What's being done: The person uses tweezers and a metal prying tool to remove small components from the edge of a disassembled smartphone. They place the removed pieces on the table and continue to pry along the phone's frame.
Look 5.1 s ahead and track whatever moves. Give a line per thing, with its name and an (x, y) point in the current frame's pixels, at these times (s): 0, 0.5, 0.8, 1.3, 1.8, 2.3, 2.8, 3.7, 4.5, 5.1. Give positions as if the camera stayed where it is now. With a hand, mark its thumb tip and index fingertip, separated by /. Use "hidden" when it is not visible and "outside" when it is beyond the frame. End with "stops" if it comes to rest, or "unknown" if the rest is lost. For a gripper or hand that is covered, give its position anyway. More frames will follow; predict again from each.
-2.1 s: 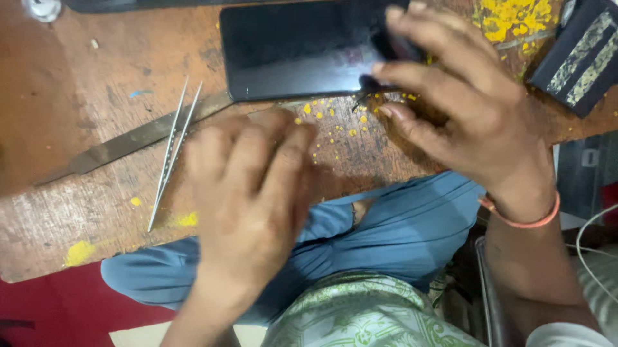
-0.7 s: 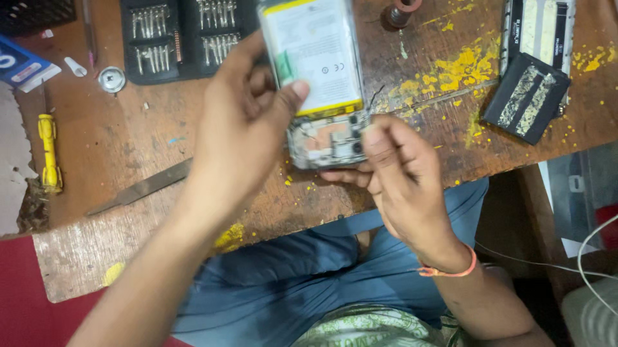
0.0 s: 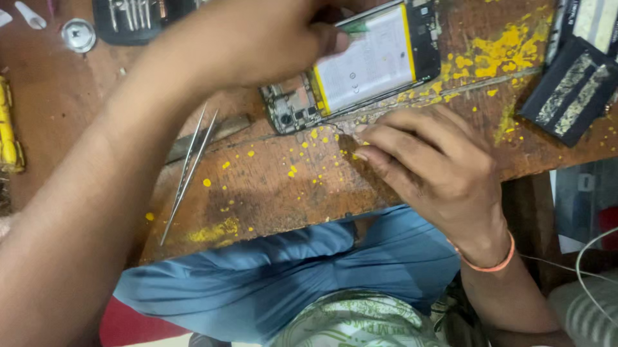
perforated metal tweezers: (188, 174) (188, 174) (188, 174) (188, 174) (139, 145) (111, 109) stops
flat dark metal file: (182, 147) (182, 147) (182, 147) (182, 147) (182, 147) (177, 146) (188, 158) (263, 135) (256, 131) (270, 123)
left hand: (350, 36)/(360, 10) (335, 34)/(353, 10) (293, 142)/(308, 59) (206, 103)/(187, 41) (134, 166)/(120, 157) (164, 174)/(145, 142) (176, 170)/(156, 159) (246, 155)/(252, 130) (246, 167)/(256, 132) (221, 152)/(256, 120)
right hand: (361, 150)/(371, 129) (353, 139)/(339, 112) (368, 140)/(345, 122) (356, 150)/(341, 136) (340, 177)/(341, 138) (339, 174)/(341, 137) (342, 179)/(342, 140) (334, 181)/(334, 140) (331, 178)/(346, 133) (331, 181)/(347, 135)

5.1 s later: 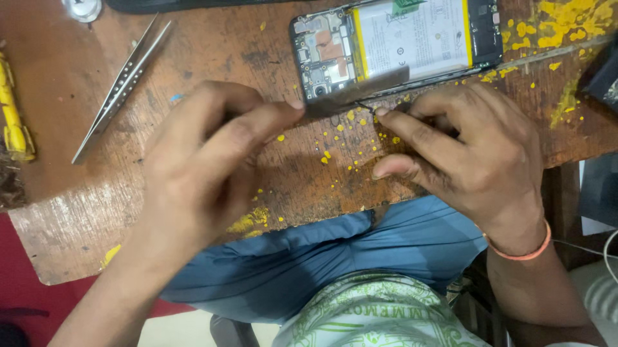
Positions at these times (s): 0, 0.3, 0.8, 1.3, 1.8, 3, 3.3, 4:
flat dark metal file: (309, 109) (302, 126) (297, 126) (293, 126) (287, 125) (288, 126) (289, 125) (300, 125)
left hand: (245, 140)/(289, 104) (282, 156)/(304, 115) (271, 164)/(314, 116) (285, 163)/(318, 109) (285, 160)/(311, 110) (299, 162)/(315, 120) stops
right hand: (367, 174)/(387, 120) (369, 184)/(386, 128) (368, 190)/(382, 131) (367, 190)/(375, 129) (366, 187)/(381, 127) (368, 190)/(370, 131) (368, 189)/(372, 132) (371, 195)/(379, 136)

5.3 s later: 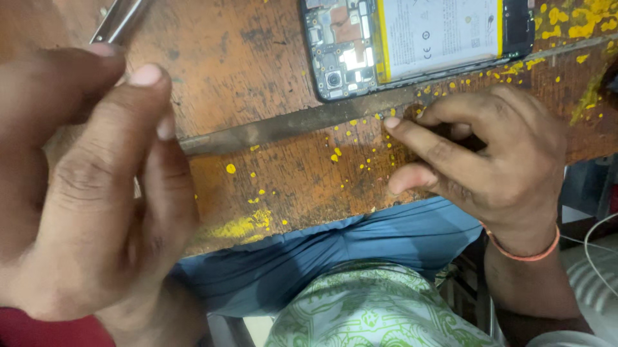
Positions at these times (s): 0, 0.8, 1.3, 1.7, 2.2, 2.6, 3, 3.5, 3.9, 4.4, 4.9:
perforated metal tweezers: (111, 29) (111, 29) (111, 29) (68, 69) (147, 301) (192, 278) (227, 247) (235, 238) (237, 239) (223, 243) (242, 234)
left hand: (154, 131)/(147, 87) outside (35, 156)/outside (114, 127)/(104, 90) (224, 262)/(209, 236) (265, 222)/(252, 217) (288, 209)/(268, 207) (289, 206)/(274, 202) (289, 207)/(279, 196) (293, 205)/(275, 195) (318, 216)/(286, 186)
right hand: (388, 193)/(396, 131) (423, 292)/(415, 230) (459, 180)/(502, 149) (463, 177)/(503, 145) (459, 174)/(489, 150) (461, 172)/(492, 149) (452, 173)/(491, 148) (451, 176)/(485, 155) (450, 176)/(481, 159) (449, 176)/(477, 162) (450, 175)/(475, 165)

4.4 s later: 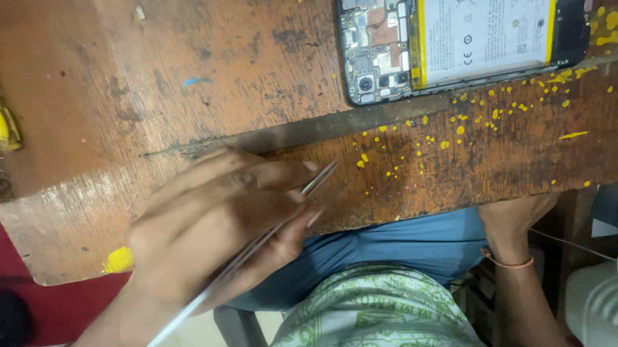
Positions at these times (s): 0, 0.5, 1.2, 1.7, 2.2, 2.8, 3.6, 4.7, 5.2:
perforated metal tweezers: (249, 251) (267, 238) (265, 239) (276, 234) (249, 233) (440, 279) (424, 294) (409, 222) (410, 220)
left hand: (320, 205)/(301, 194) (345, 215)/(312, 183) (352, 230)/(319, 178) (357, 226)/(327, 166) (331, 238)/(296, 188) (426, 312)/(426, 320) (419, 341)/(403, 295) (294, 173)/(276, 119) (291, 172)/(282, 153)
right hand: (476, 165)/(510, 151) (478, 164)/(507, 154) (358, 238)/(387, 150) (349, 239)/(366, 156) (355, 237)/(369, 159) (468, 326)/(413, 250) (425, 294)/(403, 267) (418, 226)/(405, 193) (410, 227)/(395, 194)

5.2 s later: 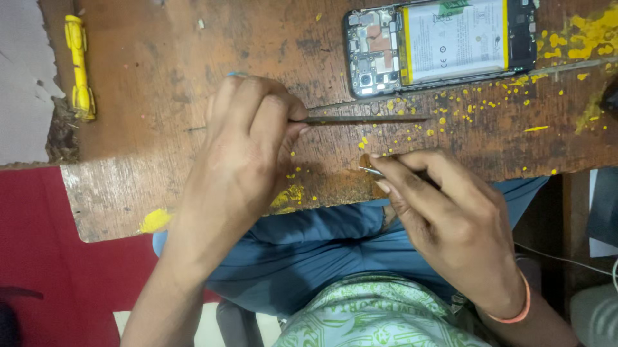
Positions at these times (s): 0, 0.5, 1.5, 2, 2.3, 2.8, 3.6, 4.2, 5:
perforated metal tweezers: (386, 176) (356, 177) (182, 180) (195, 171) (191, 171) (157, 165) (158, 163) (225, 162) (249, 168)
flat dark metal file: (319, 120) (303, 111) (173, 213) (170, 211) (172, 211) (146, 208) (172, 211) (163, 205) (188, 197)
left hand: (301, 130)/(298, 111) (236, 147)/(216, 132) (163, 270)/(129, 240) (161, 267)/(131, 238) (161, 266)/(134, 237) (133, 271)/(92, 251) (154, 281)/(128, 242) (154, 272)/(132, 230) (172, 268)/(135, 234)
right hand: (388, 191)/(376, 158) (373, 189)/(353, 154) (185, 187)/(174, 173) (198, 179)/(166, 164) (196, 186)/(167, 166) (193, 186)/(174, 165) (194, 187)/(175, 164) (228, 182)/(179, 154) (277, 192)/(223, 164)

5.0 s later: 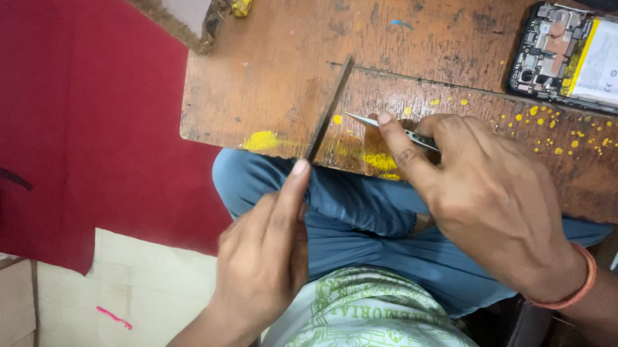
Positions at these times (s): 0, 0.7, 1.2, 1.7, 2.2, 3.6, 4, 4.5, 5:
perforated metal tweezers: (415, 138) (416, 140) (419, 140) (486, 206) (499, 205) (500, 209) (496, 163) (486, 164) (486, 165)
flat dark metal file: (315, 146) (323, 150) (326, 147) (334, 56) (354, 34) (354, 44) (382, 152) (382, 155) (369, 168)
left hand: (293, 210)/(296, 163) (290, 226)/(309, 164) (297, 222)/(312, 164) (333, 69)/(318, 68) (354, 45)/(326, 52) (358, 55)/(335, 57) (349, 186)/(368, 140) (343, 208)/(364, 171) (332, 212)/(356, 180)
right hand: (430, 174)/(391, 125) (432, 171)/(390, 122) (433, 173)/(393, 120) (478, 220)/(480, 182) (504, 219)/(495, 180) (513, 214)/(485, 180) (480, 176)/(481, 140) (459, 186)/(462, 134) (461, 181)/(459, 135)

